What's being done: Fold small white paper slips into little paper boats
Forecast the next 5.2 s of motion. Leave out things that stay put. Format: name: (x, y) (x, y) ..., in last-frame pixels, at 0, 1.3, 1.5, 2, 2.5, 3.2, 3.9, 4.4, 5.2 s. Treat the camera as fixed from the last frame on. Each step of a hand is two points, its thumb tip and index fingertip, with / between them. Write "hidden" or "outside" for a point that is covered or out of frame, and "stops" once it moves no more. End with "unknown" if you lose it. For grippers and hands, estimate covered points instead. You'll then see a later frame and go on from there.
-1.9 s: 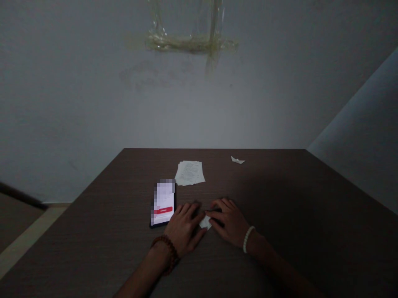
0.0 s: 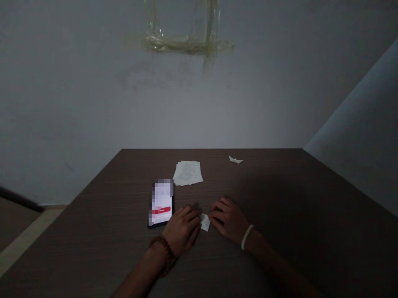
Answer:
left hand: (199, 226)/(203, 225) (202, 227)/(205, 221) (203, 226)/(204, 227) (202, 227)/(206, 227) (202, 227)/(206, 227) (203, 229)/(207, 227) (205, 229)/(208, 227) (205, 227)/(209, 215) (205, 224)/(200, 226)
right hand: (210, 218)/(210, 220) (211, 220)/(210, 218) (210, 218)/(208, 217) (213, 219)/(211, 221) (218, 224)/(215, 226) (214, 225)/(212, 221) (217, 235)/(217, 237) (217, 222)/(217, 223) (208, 222)/(209, 222)

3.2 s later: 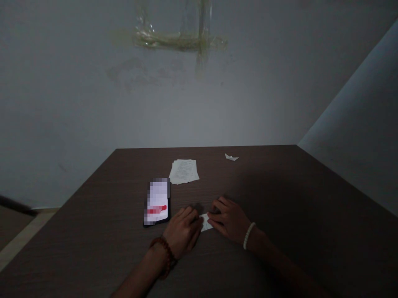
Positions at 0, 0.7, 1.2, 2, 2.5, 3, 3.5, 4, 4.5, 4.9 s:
left hand: (200, 225)/(204, 223) (202, 225)/(204, 223) (202, 224)/(205, 212) (201, 220)/(196, 223) (199, 220)/(196, 224) (196, 223)/(199, 223) (195, 221)/(199, 226) (196, 224)/(200, 224) (204, 228)/(206, 225) (204, 232)/(206, 230)
right hand: (210, 221)/(209, 218) (214, 231)/(214, 232) (214, 218)/(213, 219) (204, 218)/(205, 218) (207, 220)/(208, 219) (208, 219)/(209, 220) (209, 222)/(205, 223) stops

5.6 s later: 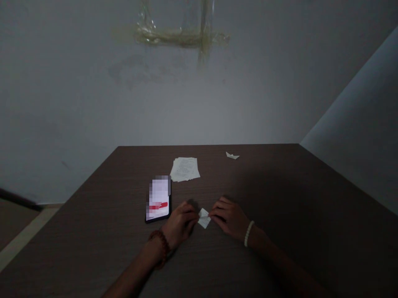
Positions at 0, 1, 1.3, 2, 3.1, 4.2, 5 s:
left hand: (197, 218)/(200, 222) (195, 227)/(202, 228) (200, 230)/(205, 222) (204, 230)/(208, 225) (206, 230)/(210, 234) (205, 228)/(208, 226) (201, 227)/(199, 228)

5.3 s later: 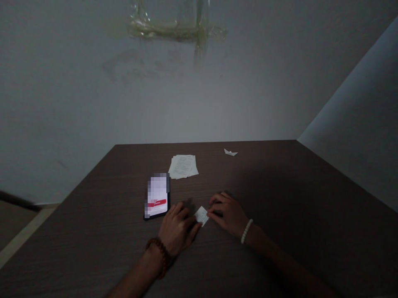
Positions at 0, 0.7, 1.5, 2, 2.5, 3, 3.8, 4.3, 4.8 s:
left hand: (198, 223)/(195, 224) (197, 222)/(200, 222) (198, 224)/(203, 222) (200, 225)/(202, 224) (199, 225)/(203, 223) (199, 223)/(203, 223) (200, 220)/(199, 217) (199, 219)/(200, 218) (196, 215)/(199, 207)
right hand: (207, 214)/(208, 214) (209, 207)/(208, 209) (203, 213)/(205, 211) (204, 212)/(206, 211) (210, 208)/(210, 210) (218, 201)/(217, 204) (207, 217)/(206, 210) (207, 222)/(207, 213) (205, 215)/(208, 214)

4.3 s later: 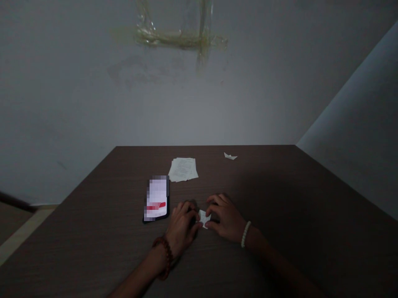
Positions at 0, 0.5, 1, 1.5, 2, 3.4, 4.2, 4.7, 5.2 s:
left hand: (199, 223)/(199, 222) (195, 219)/(199, 211) (196, 217)/(199, 219) (196, 220)/(199, 221) (196, 222)/(200, 223) (193, 222)/(197, 215) (194, 220)/(195, 224) stops
right hand: (207, 226)/(207, 217) (205, 218)/(208, 218) (207, 216)/(205, 220) (207, 219)/(204, 220) (206, 217)/(201, 213) (205, 217)/(201, 211) (209, 222)/(209, 224) (208, 218)/(208, 221) (207, 217)/(209, 219)

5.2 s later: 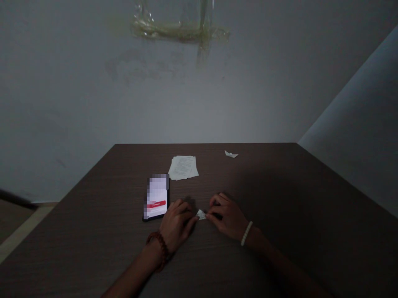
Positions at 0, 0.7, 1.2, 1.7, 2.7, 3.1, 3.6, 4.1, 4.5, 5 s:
left hand: (197, 216)/(196, 221) (197, 215)/(194, 220) (196, 216)/(194, 220) (196, 215)/(194, 219) (192, 222)/(195, 226) (193, 230)/(193, 230) (196, 232)/(199, 227) (196, 231)/(197, 232) (196, 229)/(197, 231) (199, 219)/(196, 222)
right hand: (208, 215)/(210, 218) (206, 215)/(210, 216) (206, 216)/(210, 217) (206, 215)/(206, 215) (209, 224)/(201, 219) (204, 221)/(202, 220) (202, 217)/(204, 216) (209, 212)/(210, 215) (222, 204)/(223, 207) (208, 216)/(209, 217)

